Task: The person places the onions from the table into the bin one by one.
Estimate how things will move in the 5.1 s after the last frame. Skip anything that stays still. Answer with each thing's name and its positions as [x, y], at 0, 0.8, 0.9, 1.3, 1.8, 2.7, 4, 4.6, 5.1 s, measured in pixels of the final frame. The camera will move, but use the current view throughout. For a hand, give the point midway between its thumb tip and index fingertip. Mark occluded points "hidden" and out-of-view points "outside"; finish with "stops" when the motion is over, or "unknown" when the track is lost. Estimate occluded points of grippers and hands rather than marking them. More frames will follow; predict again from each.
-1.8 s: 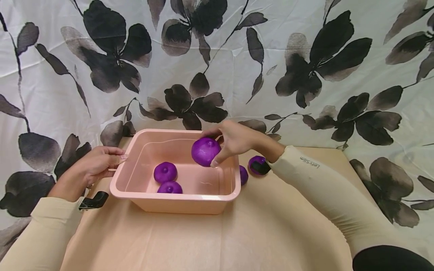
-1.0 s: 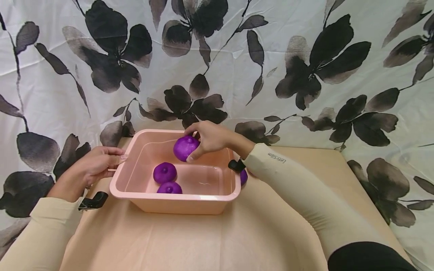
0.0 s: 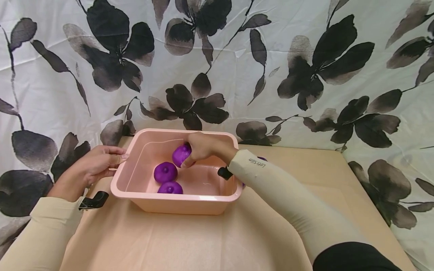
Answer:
purple onion: [182, 156] [185, 165] [185, 165] [186, 167] [193, 173] stops
purple onion: [262, 159] [262, 159] [262, 159] [262, 159] [262, 159] [262, 159] [268, 166] [271, 165] [273, 162]
right hand: [187, 161] [192, 168] [193, 169] [191, 166] [201, 147] [263, 153] [266, 166] stops

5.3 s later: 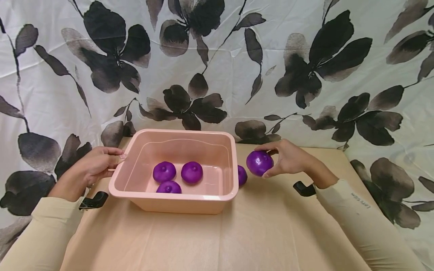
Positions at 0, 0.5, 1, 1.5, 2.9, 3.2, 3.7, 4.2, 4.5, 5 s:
purple onion: [259, 163] [257, 163] [245, 164] [225, 165] [183, 170] [182, 169] [185, 180] [186, 187] stops
right hand: [263, 165] [261, 165] [249, 166] [230, 168] [187, 173] [186, 172] [190, 181] [194, 189] [196, 191] [192, 192]

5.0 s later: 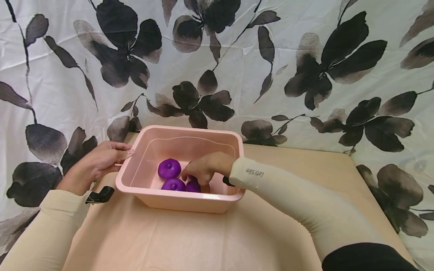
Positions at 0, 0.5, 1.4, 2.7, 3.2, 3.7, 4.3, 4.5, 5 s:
purple onion: [193, 187] [202, 187] stops
purple onion: [251, 179] [251, 179] [251, 179] [251, 172] [254, 168] [256, 167] [260, 163] [262, 161] [266, 155]
right hand: [199, 189] [202, 164] [254, 146] [247, 175] [253, 170] [257, 169] [261, 165] [263, 163] [266, 156]

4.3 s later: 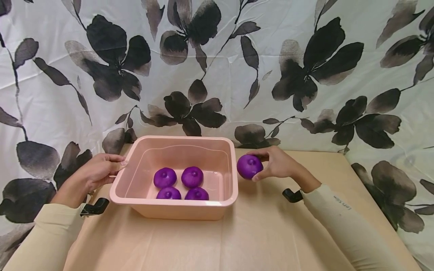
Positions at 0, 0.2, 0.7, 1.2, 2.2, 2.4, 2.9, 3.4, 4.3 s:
purple onion: [250, 166] [250, 165] [253, 159] [249, 153] [224, 151] [221, 152] [216, 153] [212, 158] [213, 172]
right hand: [254, 168] [256, 166] [258, 160] [253, 154] [228, 151] [224, 152] [218, 154] [214, 160] [217, 172]

